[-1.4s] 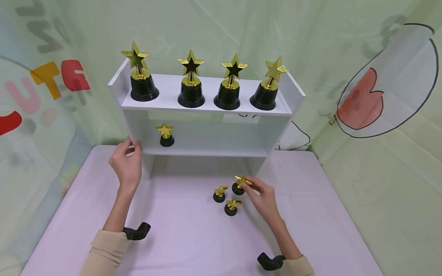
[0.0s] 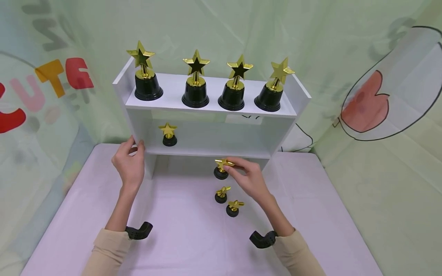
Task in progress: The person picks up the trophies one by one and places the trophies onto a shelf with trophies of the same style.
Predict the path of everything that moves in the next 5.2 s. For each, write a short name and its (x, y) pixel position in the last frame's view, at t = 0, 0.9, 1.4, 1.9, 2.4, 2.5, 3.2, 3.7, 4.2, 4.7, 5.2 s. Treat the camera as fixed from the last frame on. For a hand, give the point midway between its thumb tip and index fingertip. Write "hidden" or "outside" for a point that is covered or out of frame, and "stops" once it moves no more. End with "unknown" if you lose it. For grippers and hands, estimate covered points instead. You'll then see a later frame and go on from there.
small gold star trophy: (222, 169) (206, 148) (199, 144) stops
right hand: (235, 165) (217, 142) (211, 138) (208, 138) (208, 137) (209, 136) (233, 146) (244, 172) (243, 192) (239, 202) (241, 205)

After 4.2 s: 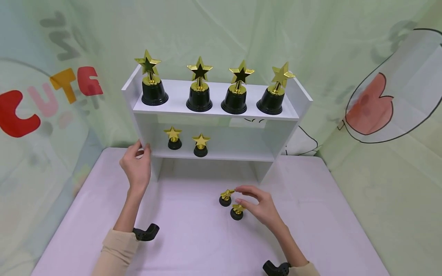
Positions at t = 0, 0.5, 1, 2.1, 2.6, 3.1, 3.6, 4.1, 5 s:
small gold star trophy: (238, 212) (238, 212) (238, 212) (240, 213) (241, 210) (241, 203) (235, 181) (230, 159) (223, 147)
right hand: (247, 195) (243, 204) (245, 207) (252, 209) (253, 205) (254, 199) (249, 178) (242, 155) (235, 141)

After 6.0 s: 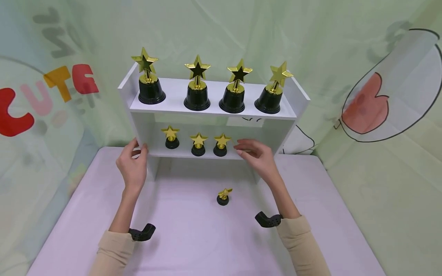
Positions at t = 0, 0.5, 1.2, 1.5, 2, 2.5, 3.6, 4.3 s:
small gold star trophy: (223, 197) (223, 197) (223, 197) (223, 197) (224, 197) (223, 198) (227, 203) (239, 191)
right hand: (247, 148) (248, 169) (239, 186) (236, 189) (235, 192) (233, 194) (237, 196) (250, 185)

